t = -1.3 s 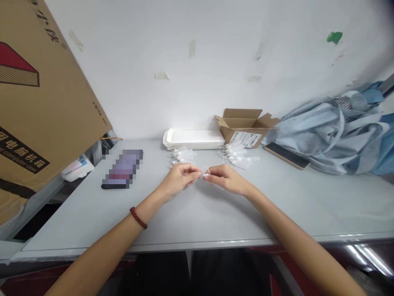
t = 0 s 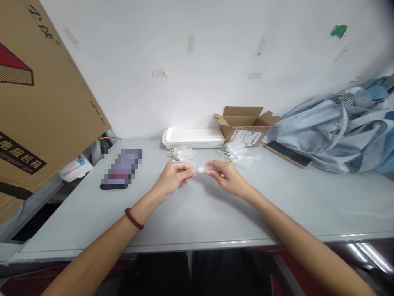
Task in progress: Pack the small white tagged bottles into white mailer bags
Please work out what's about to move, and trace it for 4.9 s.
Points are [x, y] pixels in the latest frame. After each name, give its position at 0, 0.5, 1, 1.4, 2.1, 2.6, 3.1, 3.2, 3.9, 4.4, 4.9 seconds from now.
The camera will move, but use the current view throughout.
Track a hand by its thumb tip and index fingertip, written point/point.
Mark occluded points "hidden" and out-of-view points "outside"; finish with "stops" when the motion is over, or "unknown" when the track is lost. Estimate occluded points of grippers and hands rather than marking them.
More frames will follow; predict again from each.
small translucent white-capped bottle: [206, 169] [206, 171] [206, 168] [179, 169] [178, 170] [179, 171] hidden hidden hidden hidden hidden
small translucent white-capped bottle: hidden hidden hidden hidden hidden hidden hidden hidden [239, 167] [239, 166] [212, 173]
left hand: [197, 171]/[195, 175] [197, 173]/[195, 176] [196, 173]/[196, 171] [181, 161]/[180, 162] [173, 163]/[172, 164] [177, 158]/[175, 163] [186, 165]/[183, 171] [186, 166]/[183, 172] [187, 168]/[185, 174] [189, 168]/[187, 174] [194, 166]/[195, 164]
right hand: [207, 170]/[205, 170] [206, 172]/[204, 173] [205, 170]/[204, 171] [208, 167]/[208, 167] [233, 151]/[230, 152] [240, 153]/[236, 151] [244, 158]/[243, 154] [240, 159]/[241, 155] [244, 163]/[241, 159] [237, 158]/[237, 157] [211, 173]/[209, 176]

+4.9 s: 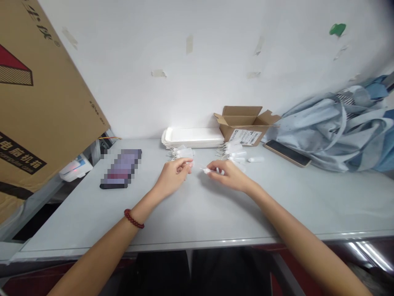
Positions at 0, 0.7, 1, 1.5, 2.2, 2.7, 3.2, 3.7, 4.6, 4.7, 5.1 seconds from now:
small translucent white-capped bottle: [211, 172] [211, 169] [208, 172] [207, 173] [206, 174] [203, 176] stops
left hand: [193, 165]/[194, 163] [198, 171]/[193, 179] [197, 168]/[196, 176] [197, 169]/[196, 176] [197, 171]/[195, 179] [196, 174]/[194, 182] [196, 173]/[194, 181] [192, 170]/[190, 178] [195, 177]/[192, 180] stops
right hand: [210, 172]/[208, 175] [210, 169]/[208, 173] [206, 172]/[204, 176] [205, 174]/[203, 177] [205, 175]/[202, 180] [201, 177]/[203, 186] [200, 176]/[200, 183] [202, 176]/[204, 184] [200, 177]/[200, 184] stops

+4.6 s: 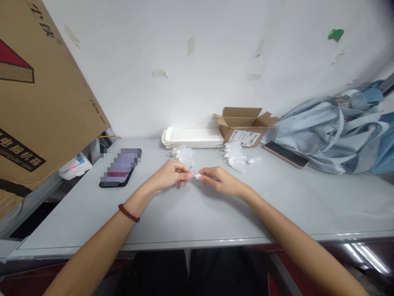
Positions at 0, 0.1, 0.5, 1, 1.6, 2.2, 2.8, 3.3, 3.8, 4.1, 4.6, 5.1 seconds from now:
small translucent white-capped bottle: [201, 177] [202, 177] [202, 177] [202, 178] [180, 175] [179, 177] [179, 177] [182, 178] [182, 178] hidden hidden hidden
small translucent white-capped bottle: hidden hidden hidden hidden hidden hidden hidden hidden [234, 166] [230, 168] [211, 174] [210, 173]
left hand: [195, 177]/[192, 180] [194, 176]/[191, 180] [193, 177]/[191, 180] [195, 177]/[192, 182] [171, 172]/[168, 175] [171, 175]/[164, 180] [171, 175]/[164, 180] [180, 173]/[170, 182] [184, 173]/[175, 184] [188, 173]/[177, 184] [197, 175]/[198, 174] [200, 181]/[197, 186]
right hand: [200, 177]/[200, 184] [200, 177]/[199, 184] [201, 177]/[199, 183] [200, 181]/[196, 181] [212, 164]/[210, 166] [216, 162]/[215, 165] [230, 159]/[229, 160] [236, 164]/[237, 165] [234, 167]/[235, 167] [230, 170]/[229, 171] [211, 175]/[207, 179] [211, 171]/[208, 177]

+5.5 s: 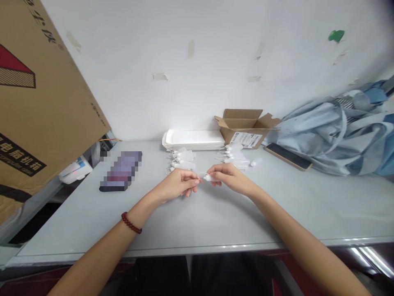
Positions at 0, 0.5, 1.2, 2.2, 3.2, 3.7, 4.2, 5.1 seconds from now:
small translucent white-capped bottle: [212, 178] [212, 179] [207, 184] [207, 180] [208, 175] [206, 179] [177, 166] [180, 169]
left hand: [201, 182]/[203, 185] [202, 181]/[201, 187] [203, 186]/[198, 195] [201, 181]/[200, 187] [201, 176]/[202, 180] [201, 181]/[200, 188] [172, 157]/[173, 160] [174, 159]/[175, 161]
right hand: [211, 175]/[209, 182] [210, 176]/[208, 183] [203, 181]/[203, 188] [205, 176]/[205, 185] [207, 171]/[204, 175] [204, 175]/[202, 178] [222, 159]/[221, 158] [237, 162]/[232, 160]

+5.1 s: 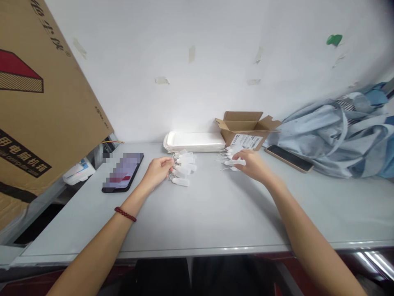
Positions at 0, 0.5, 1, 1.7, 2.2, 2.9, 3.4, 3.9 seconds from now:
small translucent white-capped bottle: [238, 163] [234, 164] [218, 163] [212, 165] [211, 166] [208, 169] [205, 171] [205, 173]
left hand: [176, 161]/[176, 163] [175, 160]/[173, 156] [187, 166]/[189, 163] [193, 168]/[191, 178] [190, 167]/[192, 170] [194, 169]/[196, 172] [194, 169]/[194, 175] [195, 170]/[194, 177]
right hand: [237, 164]/[233, 162] [231, 164]/[228, 162] [219, 159]/[215, 164] [213, 164]/[210, 164] [212, 166]/[209, 166] [209, 168]/[206, 168] [207, 170]/[204, 172] [206, 172]/[203, 172]

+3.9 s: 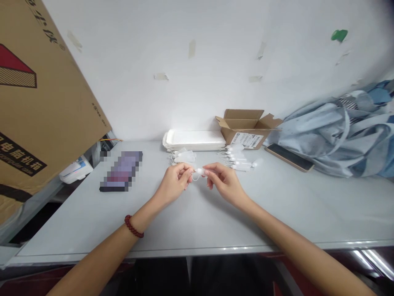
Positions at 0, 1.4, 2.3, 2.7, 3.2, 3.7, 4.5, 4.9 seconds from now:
small translucent white-capped bottle: [205, 172] [178, 166] [182, 168] [183, 169] [182, 169] [182, 169] [181, 169] hidden
small translucent white-capped bottle: [243, 168] [243, 168] [243, 168] [243, 168] [243, 168] [243, 168] [238, 168] [227, 168]
left hand: [195, 169]/[194, 176] [176, 158]/[173, 163] [176, 162]/[174, 167] [175, 162]/[175, 168] [176, 163]/[175, 168] [176, 163]/[174, 166] [172, 160]/[172, 163] [179, 159]/[180, 163]
right hand: [205, 171]/[203, 171] [211, 167]/[209, 164] [231, 162]/[226, 163] [233, 163]/[229, 163] [234, 163]/[230, 163] [239, 164]/[233, 162] [238, 168]/[233, 165] [220, 170]/[217, 166]

